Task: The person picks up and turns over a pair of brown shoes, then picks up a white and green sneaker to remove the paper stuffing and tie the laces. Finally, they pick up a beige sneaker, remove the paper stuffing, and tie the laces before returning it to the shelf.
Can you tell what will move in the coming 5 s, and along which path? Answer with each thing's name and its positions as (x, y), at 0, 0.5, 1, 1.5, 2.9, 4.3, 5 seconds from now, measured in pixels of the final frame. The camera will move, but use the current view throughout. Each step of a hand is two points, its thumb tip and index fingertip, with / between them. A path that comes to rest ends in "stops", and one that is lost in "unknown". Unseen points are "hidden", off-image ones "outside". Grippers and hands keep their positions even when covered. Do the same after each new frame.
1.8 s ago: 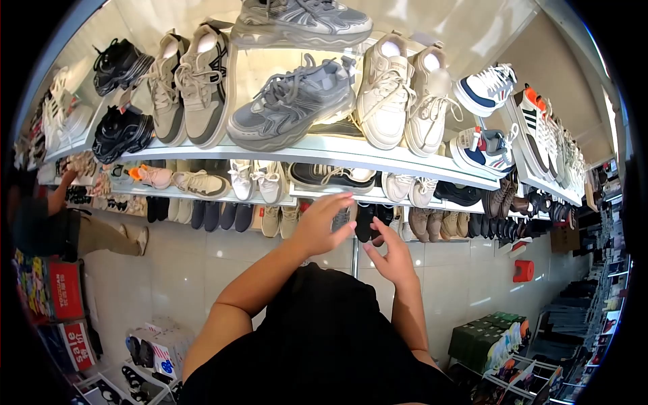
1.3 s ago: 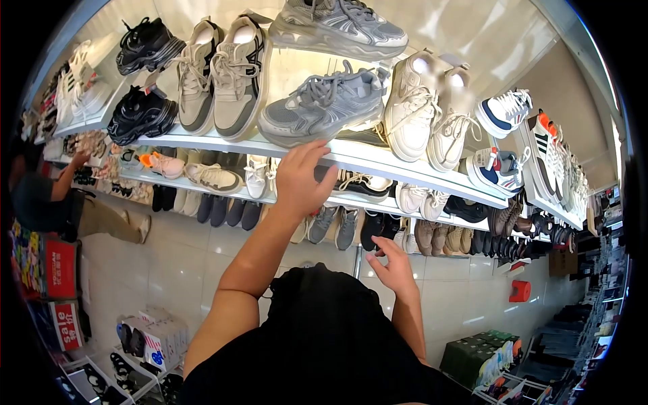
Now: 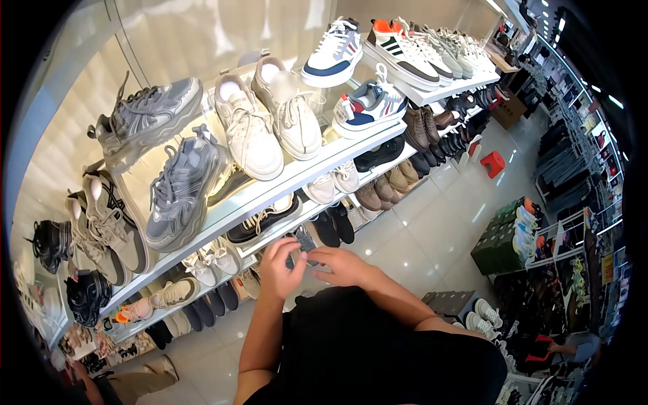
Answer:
white shoe stuffing insert: (270, 73) (270, 73) (270, 73) (270, 73) (270, 73) (262, 74) (273, 90)
left hand: (302, 254)/(297, 247) (349, 265)/(347, 260) (375, 260)/(373, 253) (369, 262)/(364, 255) (247, 146)/(220, 130) (266, 166)/(266, 173) (275, 187)/(282, 189)
right hand: (315, 275)/(310, 259) (348, 278)/(343, 268) (375, 272)/(368, 262) (369, 271)/(359, 265) (287, 141)/(311, 109) (278, 130)/(287, 134) (283, 188)/(280, 181)

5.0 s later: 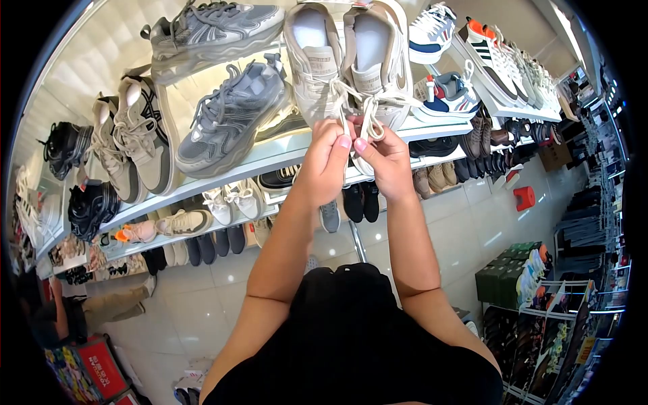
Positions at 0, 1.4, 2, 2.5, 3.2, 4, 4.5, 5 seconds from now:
beige sneaker with price tag: (318, 73) (402, 231) (458, 220) (499, 225) (509, 226) (526, 210) (555, 222) (558, 220)
beige sneaker: (378, 71) (419, 241) (450, 234) (485, 240) (515, 210) (531, 210) (552, 213) (556, 214)
white shoe stuffing insert: (372, 43) (422, 218) (470, 228) (501, 234) hidden hidden hidden hidden
left hand: (348, 140)/(354, 144) (408, 227)/(409, 237) (454, 234)/(450, 246) (498, 243)/(490, 255) (507, 231)/(503, 235) (534, 197)/(529, 200) (554, 204)/(553, 209) (558, 207)/(557, 215)
right hand: (355, 144)/(354, 135) (420, 241)/(418, 247) (454, 257)/(451, 259) (483, 264)/(481, 267) (527, 238)/(526, 236) (523, 223)/(522, 216) (555, 231)/(559, 227) (557, 224)/(560, 221)

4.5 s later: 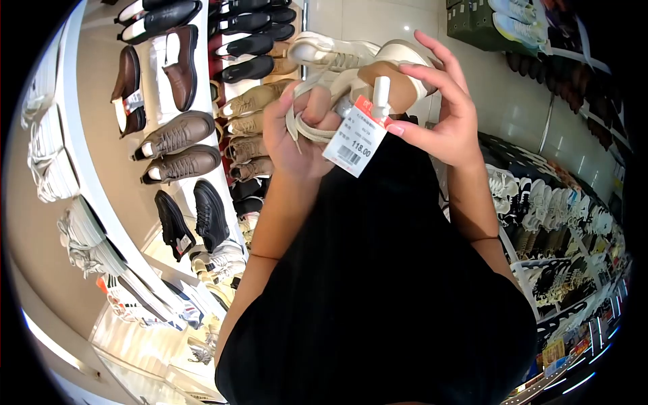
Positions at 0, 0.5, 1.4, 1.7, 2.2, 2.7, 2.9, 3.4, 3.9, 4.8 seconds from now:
beige sneaker with price tag: (364, 89) outside outside outside hidden hidden hidden hidden hidden hidden
beige sneaker: (332, 53) outside outside outside hidden hidden hidden hidden hidden hidden
left hand: (281, 91)/(294, 114) outside outside outside unknown
right hand: (390, 127)/(400, 68) (399, 29)/outside outside outside unknown

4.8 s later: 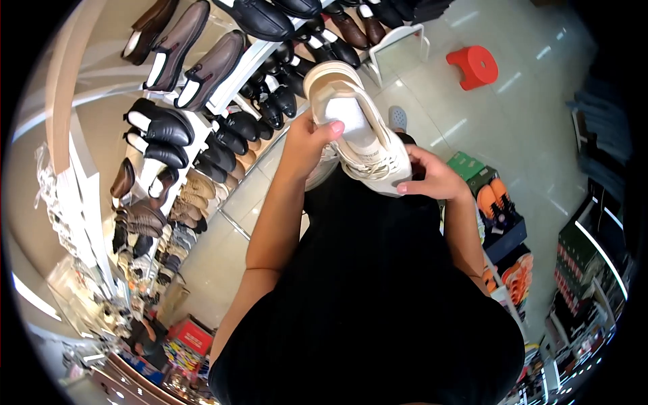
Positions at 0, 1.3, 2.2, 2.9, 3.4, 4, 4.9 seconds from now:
beige sneaker with price tag: (322, 167) hidden hidden hidden hidden hidden (307, 141)
beige sneaker: (356, 130) (421, 85) (444, 82) (447, 82) (479, 85) (490, 96) (399, 89)
white shoe stuffing insert: (347, 117) (427, 51) hidden (519, 62) (510, 76) (524, 109) (398, 65)
left hand: (340, 123)/(340, 106) (408, 57)/(395, 73) (437, 66)/(424, 66) (452, 72)/(435, 67) (473, 78)/(456, 70) (488, 106)/(470, 83) (376, 73)/(369, 73)
right hand: (399, 190)/(390, 154) (434, 65)/(437, 49) (486, 68)/(451, 44) (522, 76)/(521, 41) (515, 90)/(513, 67) (521, 99)/(515, 44) (428, 131)/(415, 105)

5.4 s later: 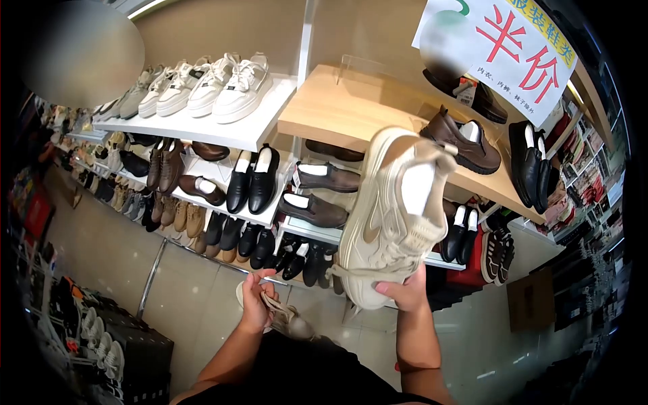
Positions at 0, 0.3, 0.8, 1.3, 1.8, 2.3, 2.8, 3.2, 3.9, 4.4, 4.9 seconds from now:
beige sneaker with price tag: (278, 314) (252, 306) (218, 295) (229, 298) (239, 300) (228, 298) (228, 294) (225, 293) (275, 280) (329, 297) (355, 312)
beige sneaker: (393, 218) (328, 110) (328, 101) (327, 95) (327, 95) (327, 95) (327, 95) (327, 95) hidden hidden hidden
white shoe stuffing insert: (416, 189) (316, 47) hidden hidden hidden hidden hidden hidden hidden hidden hidden
left hand: (248, 272)/(273, 273) (243, 279)/(261, 282) (236, 277)/(248, 280) unknown
right hand: (373, 289)/(388, 232) (329, 125)/(349, 107) (346, 90)/(367, 90) unknown

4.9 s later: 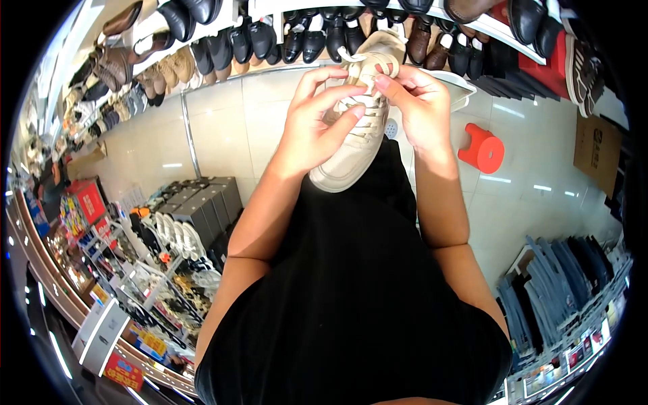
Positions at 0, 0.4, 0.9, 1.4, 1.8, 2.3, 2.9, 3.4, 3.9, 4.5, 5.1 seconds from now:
beige sneaker with price tag: (356, 122) (358, 146) (326, 151) (282, 148) (254, 147) (264, 157) (304, 152) (341, 146) (358, 142) (359, 126) (336, 113)
left hand: (361, 113)/(363, 91) (355, 120)/(356, 103) (336, 131)/(334, 112) (276, 118)/(278, 112) (246, 122)/(253, 119) (276, 133)/(282, 124) (313, 118)/(317, 103) (334, 109)/(341, 107) (347, 105)/(358, 103) (331, 96)/(341, 93) (334, 100)/(346, 81)
right hand: (379, 80)/(374, 69) (366, 89)/(361, 75) (350, 102)/(342, 90) (302, 100)/(298, 88) (266, 128)/(263, 117) (252, 136)/(245, 127) (295, 111)/(291, 101) (354, 111)/(349, 102) (377, 110)/(379, 107) (383, 105)/(384, 101) (349, 101)/(346, 95)

